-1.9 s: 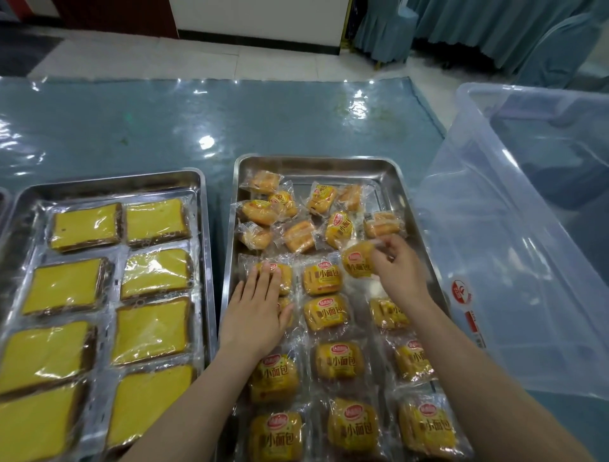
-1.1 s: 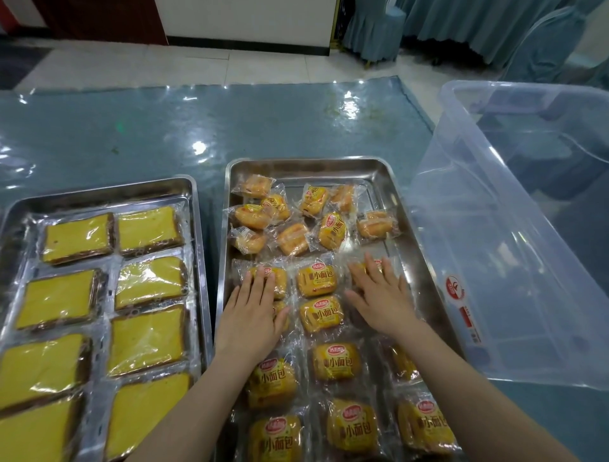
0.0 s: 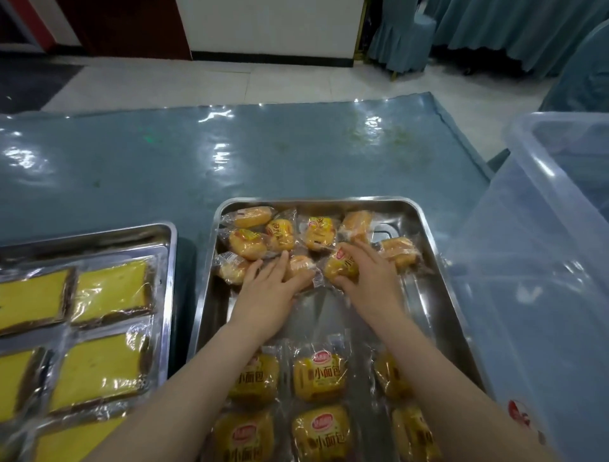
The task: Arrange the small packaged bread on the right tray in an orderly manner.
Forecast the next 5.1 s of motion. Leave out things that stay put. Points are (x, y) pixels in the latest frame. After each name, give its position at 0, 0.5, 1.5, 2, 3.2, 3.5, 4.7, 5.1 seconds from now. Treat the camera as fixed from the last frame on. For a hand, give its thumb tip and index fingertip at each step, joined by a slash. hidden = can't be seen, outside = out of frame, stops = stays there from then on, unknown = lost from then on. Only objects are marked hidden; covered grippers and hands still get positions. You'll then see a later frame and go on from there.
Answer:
small packaged bread: (300, 268) (315, 293) (314, 308) (298, 303) (291, 328) stops
small packaged bread: (341, 266) (384, 314) stops
small packaged bread: (233, 270) (233, 270) (233, 270) hidden (258, 277) (270, 260) (254, 317) (254, 317)
small packaged bread: (247, 244) (247, 244) (247, 244) (247, 244) (247, 244) (247, 244) (246, 250) (251, 271)
left hand: (298, 288)/(315, 262) (308, 302)/(322, 271) (286, 273)/(290, 274) (253, 289)/(259, 257) (219, 265)/(225, 269) (212, 267)/(224, 271) (229, 301)/(216, 265) (246, 308)/(242, 266)
right hand: (334, 275)/(342, 240) (380, 314)/(395, 289) (329, 291)/(341, 284) (285, 321)/(281, 283) (295, 264)/(292, 262) (265, 274)/(279, 257) (250, 258)/(249, 242) (270, 273)/(253, 272)

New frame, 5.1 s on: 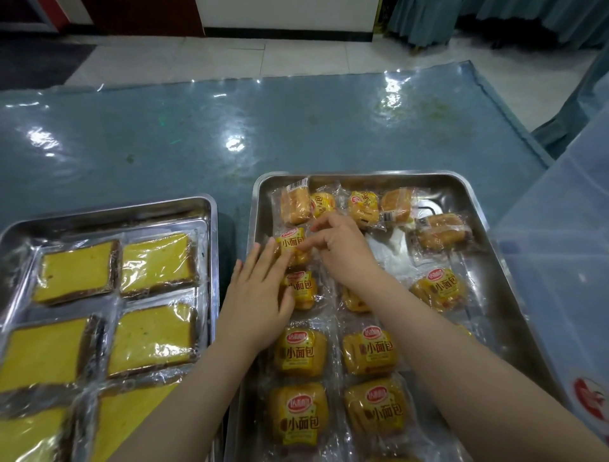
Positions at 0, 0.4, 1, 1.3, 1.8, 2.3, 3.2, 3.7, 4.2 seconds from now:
small packaged bread: (323, 204) (323, 204) (323, 204) (323, 204) (323, 204) (323, 204) (346, 211) (367, 238) (350, 245)
right hand: (312, 247)/(296, 246) (303, 254)/(294, 242) (300, 209)/(287, 193) (303, 183)/(302, 177) (317, 211)/(308, 171) (284, 221)/(281, 192) (348, 214)/(344, 200) (357, 235)/(365, 237) (337, 250)/(337, 220)

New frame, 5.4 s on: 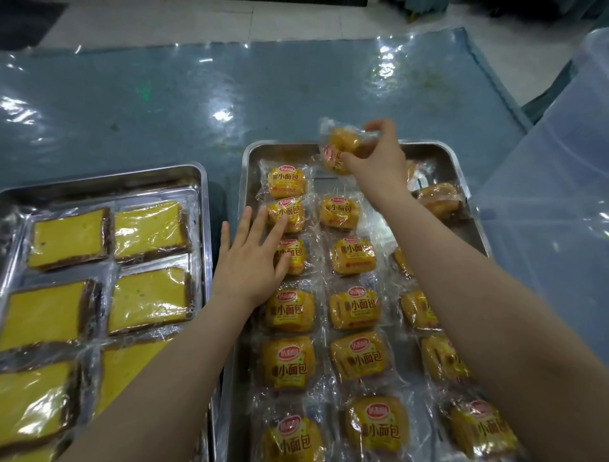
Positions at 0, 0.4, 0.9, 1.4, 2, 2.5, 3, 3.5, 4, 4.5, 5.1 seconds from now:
small packaged bread: (341, 151) (346, 172) (330, 176) (327, 176) (341, 179) stops
small packaged bread: (411, 172) (411, 172) (411, 172) (411, 172) (411, 172) (384, 170) (390, 169) (390, 178) (399, 174) (409, 178) (409, 178)
small packaged bread: (440, 199) (440, 199) (440, 199) (440, 199) (440, 199) (440, 199) (440, 199) (440, 199) (440, 199) (420, 213) (406, 205)
right hand: (342, 154)/(364, 127) (348, 181)/(351, 150) (323, 181)/(334, 158) (306, 193)/(322, 164) (345, 213)/(335, 192) (385, 172)/(396, 162) (411, 145)/(408, 163) (393, 183)/(392, 169) (375, 209)/(376, 180) (412, 212)/(409, 204) (417, 206)/(421, 192)

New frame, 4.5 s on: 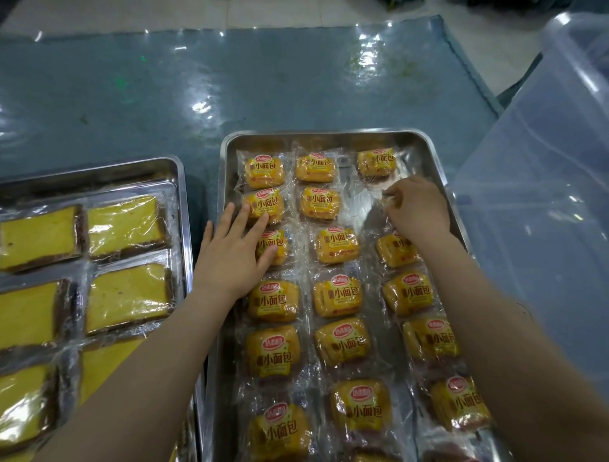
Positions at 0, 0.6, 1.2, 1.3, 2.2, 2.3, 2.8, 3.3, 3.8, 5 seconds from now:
small packaged bread: (398, 200) (384, 192) (382, 193) (388, 175) (377, 205) (376, 206) (385, 202) (394, 199) stops
left hand: (275, 243)/(264, 208) (275, 244)/(264, 208) (274, 242)/(264, 208) (274, 243)/(264, 208) (274, 242)/(265, 207) (275, 242)/(264, 208) (275, 242)/(264, 207) (274, 242)/(264, 208) (274, 243)/(264, 207) (307, 286)/(289, 238)
right hand: (392, 200)/(388, 192) (396, 194)/(399, 179) (405, 168)/(388, 175) (417, 163)/(404, 162) (381, 211)/(389, 196) (377, 208)/(386, 193) (360, 185)/(367, 159) (332, 179)/(338, 147) (308, 199)/(315, 166) (383, 240)/(396, 205)

